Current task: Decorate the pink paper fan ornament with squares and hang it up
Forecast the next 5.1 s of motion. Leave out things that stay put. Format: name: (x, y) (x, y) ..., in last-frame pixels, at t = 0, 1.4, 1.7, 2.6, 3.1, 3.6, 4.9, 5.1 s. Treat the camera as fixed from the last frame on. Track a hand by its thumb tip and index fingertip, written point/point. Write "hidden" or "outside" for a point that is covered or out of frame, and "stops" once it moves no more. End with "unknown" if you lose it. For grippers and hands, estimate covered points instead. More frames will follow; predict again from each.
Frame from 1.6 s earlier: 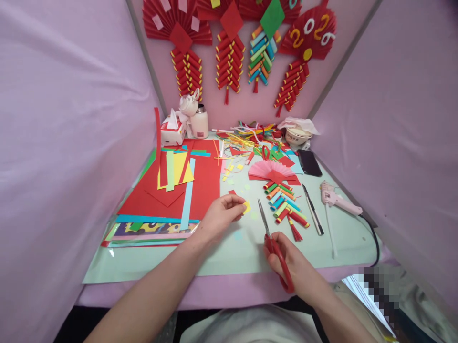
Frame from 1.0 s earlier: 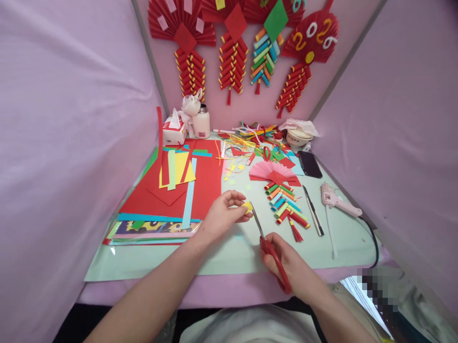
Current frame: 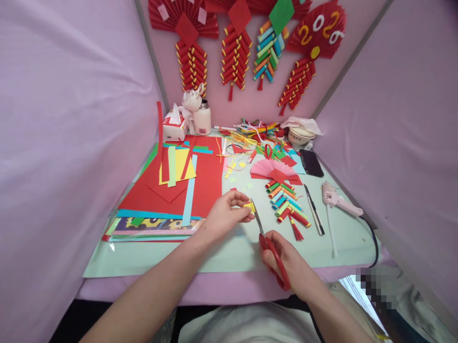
red-handled scissors: (268, 245) (278, 241) (284, 243) (270, 230) (294, 225) (304, 234) (293, 153) (289, 151)
small yellow paper square: (248, 207) (245, 202) (240, 212) stops
left hand: (250, 208)/(248, 201) (246, 201)/(243, 199) (242, 209)/(245, 203) (243, 196)/(256, 203) (247, 193)/(247, 198) (251, 203)/(251, 201) (229, 189)/(228, 180) (225, 187)/(224, 178)
right hand: (258, 247)/(266, 252) (265, 243)/(276, 248) (273, 243)/(284, 249) (273, 236)/(279, 229) (287, 228)/(301, 220) (302, 235)/(310, 230) (288, 152)/(299, 150) (287, 148)/(294, 147)

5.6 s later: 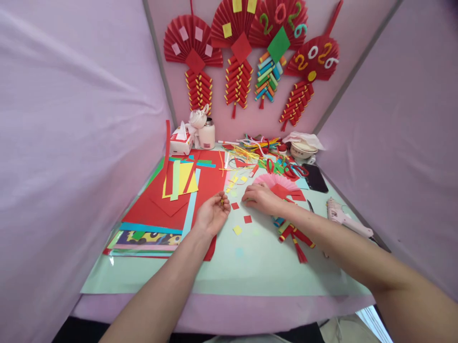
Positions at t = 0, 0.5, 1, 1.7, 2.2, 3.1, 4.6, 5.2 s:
yellow paper trimmings: (222, 202) (226, 199) (235, 203) (249, 210) (334, 337) hidden hidden hidden
left hand: (223, 198)/(221, 193) (217, 193)/(225, 189) (223, 192)/(236, 193) (238, 195)/(248, 199) (252, 219)/(252, 219) (250, 235)/(251, 235) (246, 172)/(249, 172) (239, 166)/(236, 170)
right hand: (246, 203)/(243, 204) (237, 196)/(234, 192) (237, 204)/(235, 207) (252, 211)/(253, 216) (337, 335)/outside (265, 248)/(264, 254) (256, 227)/(253, 233) (257, 234)/(254, 240)

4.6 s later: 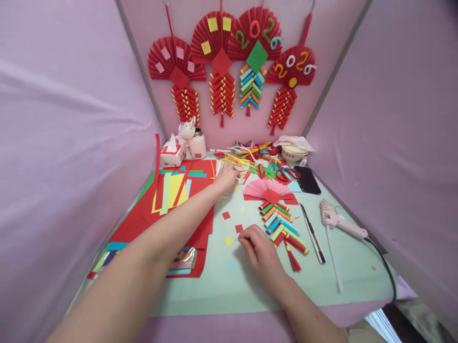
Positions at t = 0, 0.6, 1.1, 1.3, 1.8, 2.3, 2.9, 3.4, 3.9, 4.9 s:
left hand: (236, 180)/(239, 180) (228, 174)/(226, 179) (224, 197)/(224, 199) (223, 195)/(224, 198) (251, 228)/(251, 232) (250, 234)/(251, 235) (249, 233)/(251, 233) (249, 232)/(251, 232) (231, 223)/(232, 219) (230, 273)/(233, 262)
right hand: (244, 239)/(241, 244) (245, 246)/(242, 253) (244, 248)/(241, 254) (245, 247)/(242, 254) (258, 229)/(255, 228) (257, 230)/(256, 234) outside unknown

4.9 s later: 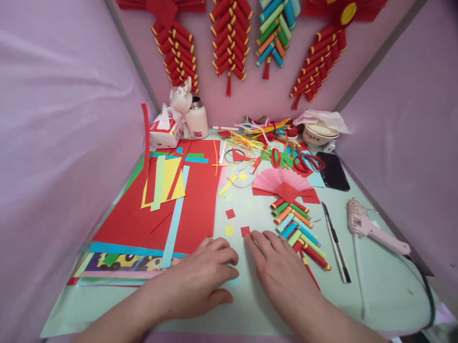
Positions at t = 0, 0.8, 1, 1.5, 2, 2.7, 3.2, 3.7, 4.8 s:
left hand: (233, 297)/(238, 282) (236, 255)/(235, 240) (234, 243)/(233, 234) (230, 242)/(234, 237) (230, 245)/(233, 240) (236, 256)/(240, 249) (227, 242)/(224, 244) (226, 243)/(223, 239) (226, 246)/(226, 241)
right hand: (266, 258)/(247, 238) (274, 257)/(260, 248) (274, 263)/(261, 255) (264, 247)/(250, 230) (270, 239)/(257, 225) (287, 229)/(274, 220) (278, 231)/(263, 225) (261, 234)/(252, 235) (344, 232)/(342, 227)

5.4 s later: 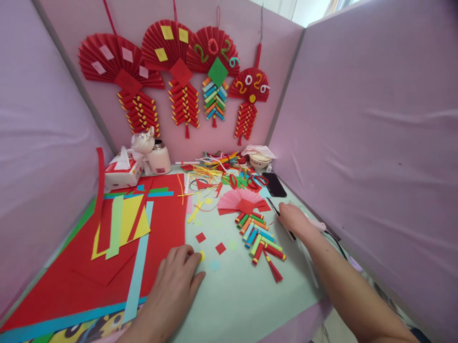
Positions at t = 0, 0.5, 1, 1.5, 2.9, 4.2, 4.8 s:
red and silver pen: hidden hidden hidden hidden (255, 166) (239, 245) (242, 273)
left hand: (198, 270)/(201, 262) (196, 270)/(201, 261) (195, 270)/(199, 260) (198, 265)/(199, 271) (198, 274)/(204, 265) (217, 304)/(216, 279) (215, 301)/(215, 276)
right hand: (282, 215)/(281, 213) (268, 174)/(268, 176) (266, 178)/(268, 180) (272, 190)/(273, 191) (256, 168)/(258, 168) (229, 246)/(225, 242) (242, 273)/(227, 262)

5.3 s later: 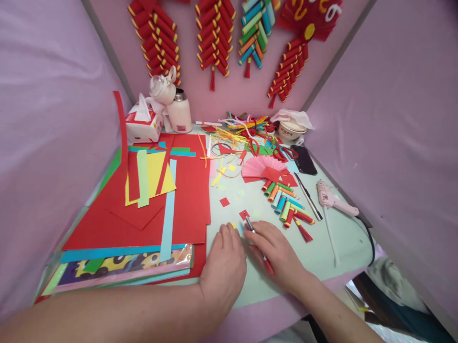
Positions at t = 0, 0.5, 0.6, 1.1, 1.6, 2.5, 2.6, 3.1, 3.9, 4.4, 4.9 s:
red and silver pen: (259, 246) (258, 249) (259, 248) (281, 246) (274, 215) (276, 218) (276, 218) (271, 222) (267, 228) (280, 222) (276, 221)
left hand: (238, 256)/(238, 233) (242, 271)/(241, 245) (242, 271)/(241, 245) (240, 251)/(239, 251) (233, 234)/(232, 233) (237, 240)/(233, 241) (237, 249)/(231, 247) (234, 268)/(238, 243) (238, 272)/(238, 244) (236, 270)/(235, 245) (235, 265)/(233, 240)
right hand: (255, 244)/(244, 233) (253, 247)/(243, 237) (254, 246)/(244, 236) (269, 240)/(264, 230) (262, 211)/(258, 212) (256, 219)/(257, 216) (256, 218)/(257, 216) (252, 225)/(252, 223) (247, 225)/(253, 231) (261, 213)/(258, 207) (263, 209)/(260, 202)

